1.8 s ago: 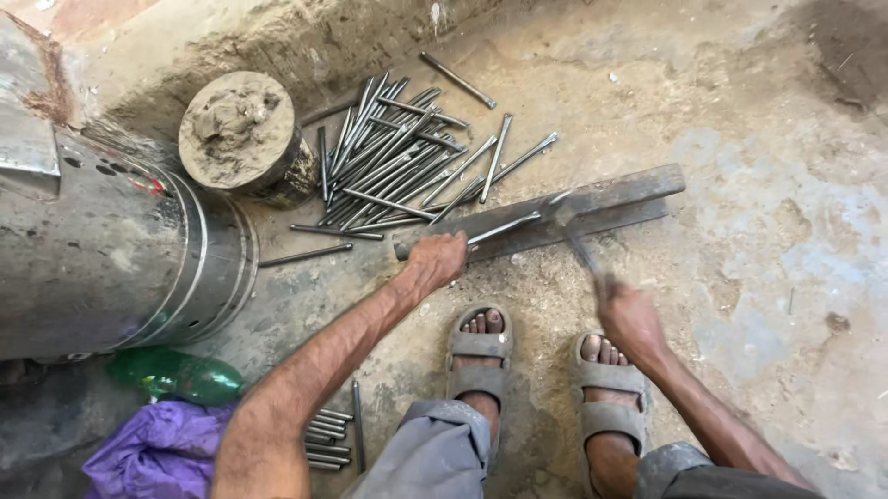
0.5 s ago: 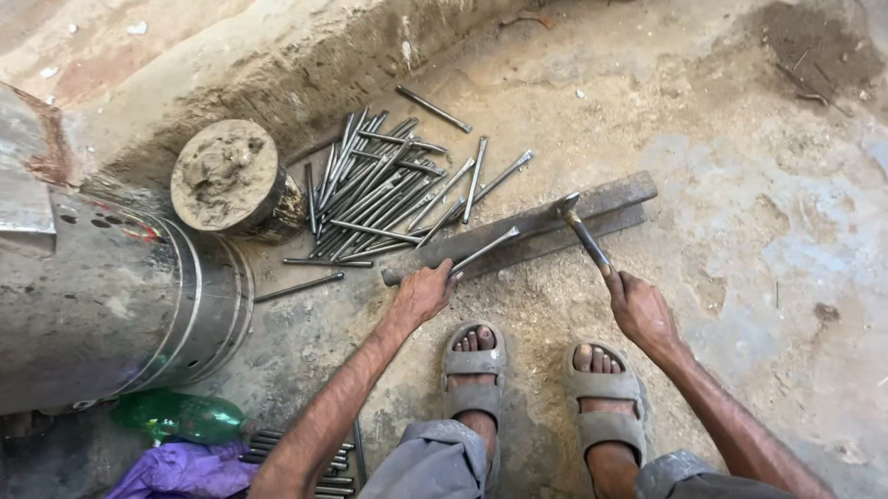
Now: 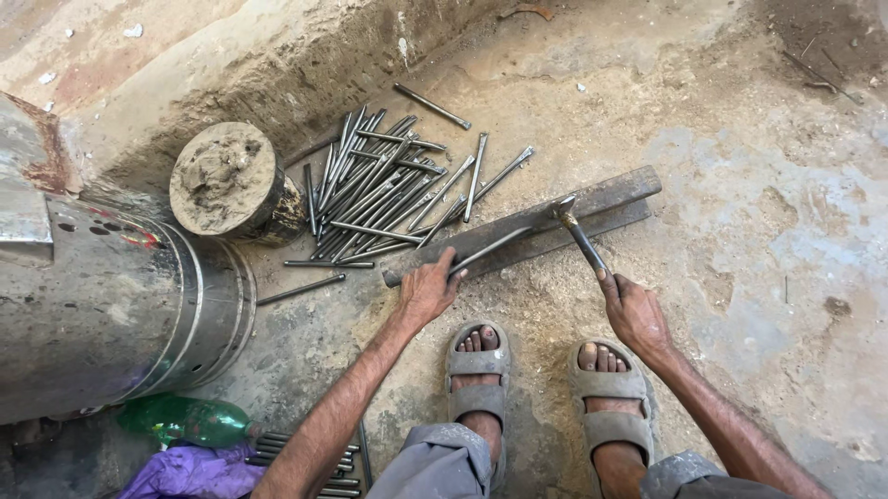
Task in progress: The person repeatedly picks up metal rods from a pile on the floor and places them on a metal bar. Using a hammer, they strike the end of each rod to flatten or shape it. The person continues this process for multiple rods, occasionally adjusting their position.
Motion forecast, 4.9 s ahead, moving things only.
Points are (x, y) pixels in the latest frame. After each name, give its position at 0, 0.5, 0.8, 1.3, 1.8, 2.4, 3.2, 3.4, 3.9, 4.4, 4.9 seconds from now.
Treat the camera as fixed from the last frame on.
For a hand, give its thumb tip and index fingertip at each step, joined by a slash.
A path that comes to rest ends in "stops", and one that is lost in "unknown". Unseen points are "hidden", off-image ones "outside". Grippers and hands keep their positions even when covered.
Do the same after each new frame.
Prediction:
hammer: (583, 240) (565, 255) (560, 239) (566, 238) (570, 253) (573, 245) (567, 252) (568, 253) (568, 250) (572, 249) (574, 257)
metal rod: (486, 249) (492, 252) (496, 247) (493, 250) (497, 249) (484, 256) (480, 307) (480, 306) (483, 306) (491, 248) (491, 259)
left hand: (462, 273)/(452, 259) (463, 276)/(453, 276) (457, 275)/(455, 271) (457, 278)/(457, 273) (456, 274)/(455, 270) (465, 286)/(456, 285) (480, 318)/(472, 315) (479, 318)/(469, 317) (478, 318)/(469, 319) (457, 283)/(454, 281) (458, 287)/(450, 286)
right hand: (603, 273)/(608, 299) (590, 287)/(594, 309) (590, 272)/(589, 290) (590, 262)/(602, 289) (599, 282)/(608, 295) (594, 274)/(605, 294) (588, 284)/(595, 303) (588, 285)/(595, 303) (589, 285)/(595, 304) (595, 282)/(598, 304) (598, 289)/(605, 315)

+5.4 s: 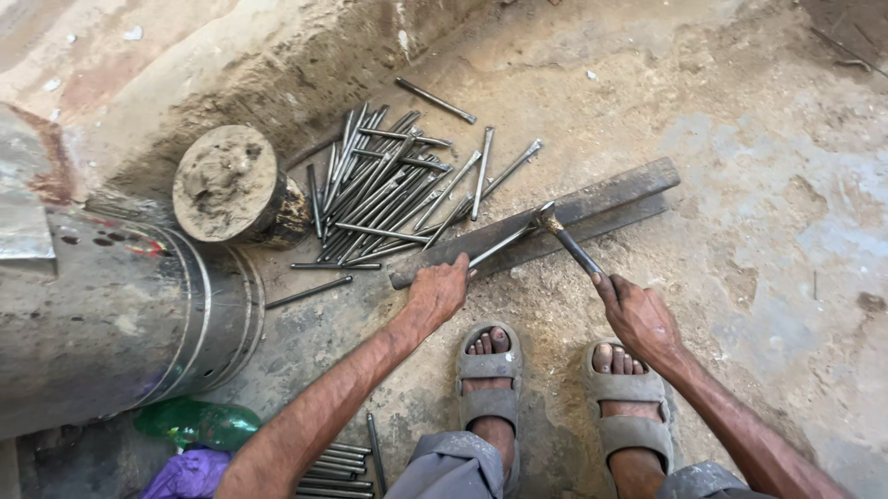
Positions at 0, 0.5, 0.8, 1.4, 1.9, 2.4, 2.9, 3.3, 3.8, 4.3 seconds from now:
hammer: (570, 247) (652, 193) (584, 252) (595, 251) (589, 250) (608, 229) (576, 235) (569, 238) (585, 213) (608, 221)
metal rod: (498, 247) (500, 248) (496, 255) (495, 299) (482, 316) (490, 249) (484, 254) (477, 257) (489, 249) (490, 248)
left hand: (466, 275)/(456, 273) (461, 280)/(458, 274) (465, 269)/(462, 257) (463, 321)/(457, 320) (479, 318)/(477, 308) (486, 276)/(475, 276) stops
right hand: (597, 279)/(608, 301) (656, 269)/(637, 281) (603, 278)/(618, 293) (621, 272)/(617, 309) (612, 271)/(605, 306) (631, 271)/(626, 302) (600, 267)/(614, 286) (596, 266)/(614, 284) (617, 250)/(625, 268) (629, 260)/(635, 286)

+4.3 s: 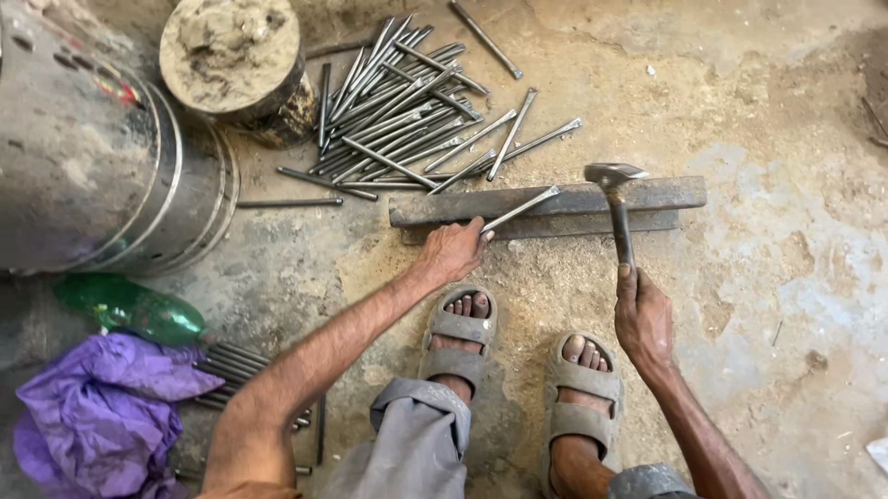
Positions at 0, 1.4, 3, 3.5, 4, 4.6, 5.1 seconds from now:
hammer: (619, 222) (593, 201) hidden hidden hidden (593, 229) (592, 239)
metal rod: (518, 211) (516, 201) (449, 154) stops
metal rod: hidden hidden hidden (261, 399) (291, 373) (534, 248) (520, 254)
left hand: (487, 236)/(473, 236) (478, 227)/(470, 223) (260, 387)/(246, 382) (266, 384)/(270, 406) (298, 375)/(300, 370) (550, 271)/(565, 251) (528, 273)/(548, 245)
right hand: (627, 265)/(620, 291) (608, 253)/(608, 275) unknown

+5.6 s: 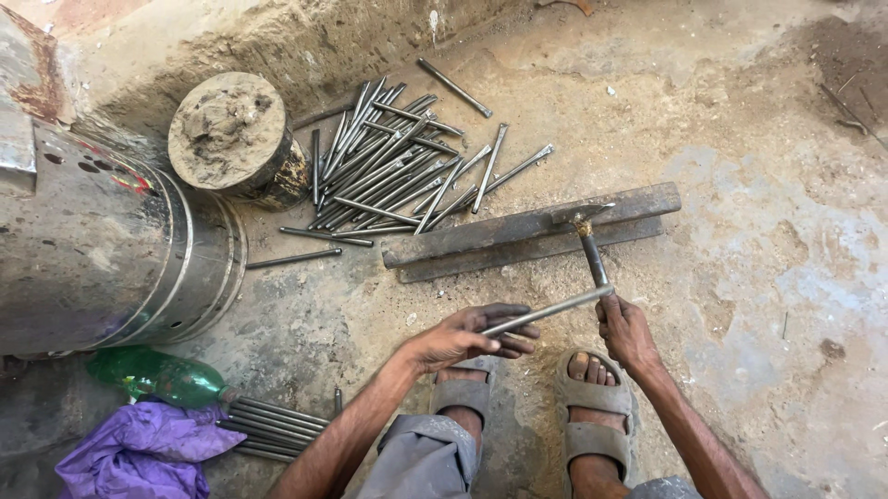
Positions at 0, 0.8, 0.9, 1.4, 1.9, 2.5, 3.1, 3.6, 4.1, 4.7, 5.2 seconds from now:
hammer: (591, 252) (595, 251) (595, 247) (690, 172) (699, 150) (627, 225) (589, 241) (580, 253) (659, 245) (589, 242) (573, 241)
metal rod: (547, 312) (511, 243) (510, 242) (513, 244) (515, 241) (513, 241) (509, 243) (509, 240) stops
left hand: (499, 343)/(522, 304) (475, 267)/(470, 268) (477, 266)/(471, 268) (480, 267)/(474, 268) (481, 272)/(479, 263) (479, 266)/(474, 265) (483, 271)/(473, 259) (479, 266)/(463, 267) (477, 259)/(460, 260) (474, 243)/(461, 242) (468, 258)/(455, 261)
right hand: (609, 292)/(600, 319) (613, 292)/(609, 317) (612, 292)/(610, 314) (679, 267)/(662, 287) (688, 260)/(667, 279) (619, 275)/(610, 276) (605, 278)/(609, 298) (599, 286)/(601, 307) (652, 283)/(628, 293) (609, 266)/(613, 277) (597, 267)/(600, 284)

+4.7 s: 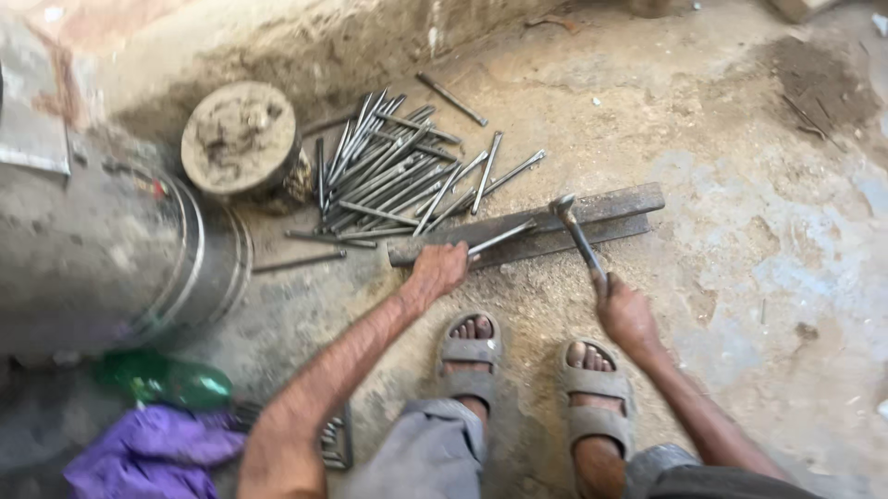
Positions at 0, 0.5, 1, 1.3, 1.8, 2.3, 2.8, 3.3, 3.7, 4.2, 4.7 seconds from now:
hammer: (580, 241) (566, 240) (573, 250) (571, 250) (567, 254) (567, 251) (570, 213) (597, 205) (570, 261) (567, 260) (582, 238)
metal rod: (499, 238) (499, 241) (496, 239) (502, 266) (492, 280) (497, 244) (497, 243) (498, 244) (503, 251) (506, 254) (507, 245)
left hand: (473, 244)/(461, 244) (467, 260)/(455, 263) (467, 257)/(454, 258) (482, 288)/(473, 288) (482, 296)/(473, 293) (471, 267)/(457, 269) (466, 265)/(453, 265) (463, 263)/(457, 265) (470, 272)/(463, 269) (487, 280)/(483, 285) (486, 273)/(474, 273)
right hand: (599, 263)/(604, 274) (588, 263)/(592, 280) (589, 280)/(597, 293) (587, 282)/(593, 299) (583, 285)/(586, 305) (585, 283)/(587, 305) (601, 264)/(594, 280) (613, 264)/(610, 280) (587, 289)/(592, 303) (587, 292)/(585, 314) (602, 283)/(595, 299)

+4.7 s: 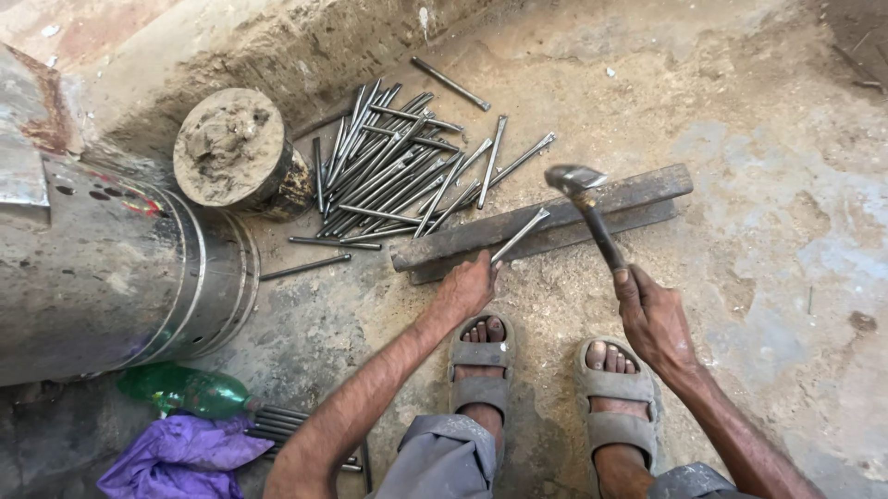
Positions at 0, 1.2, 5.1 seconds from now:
hammer: (598, 229) (613, 224) (663, 271)
metal rod: (518, 237) (515, 238) (319, 175)
left hand: (497, 268)/(485, 268) (487, 268)/(481, 259) (335, 412)/(341, 407)
right hand: (622, 278)/(616, 293) (634, 265)/(631, 294) (679, 296)/(692, 317)

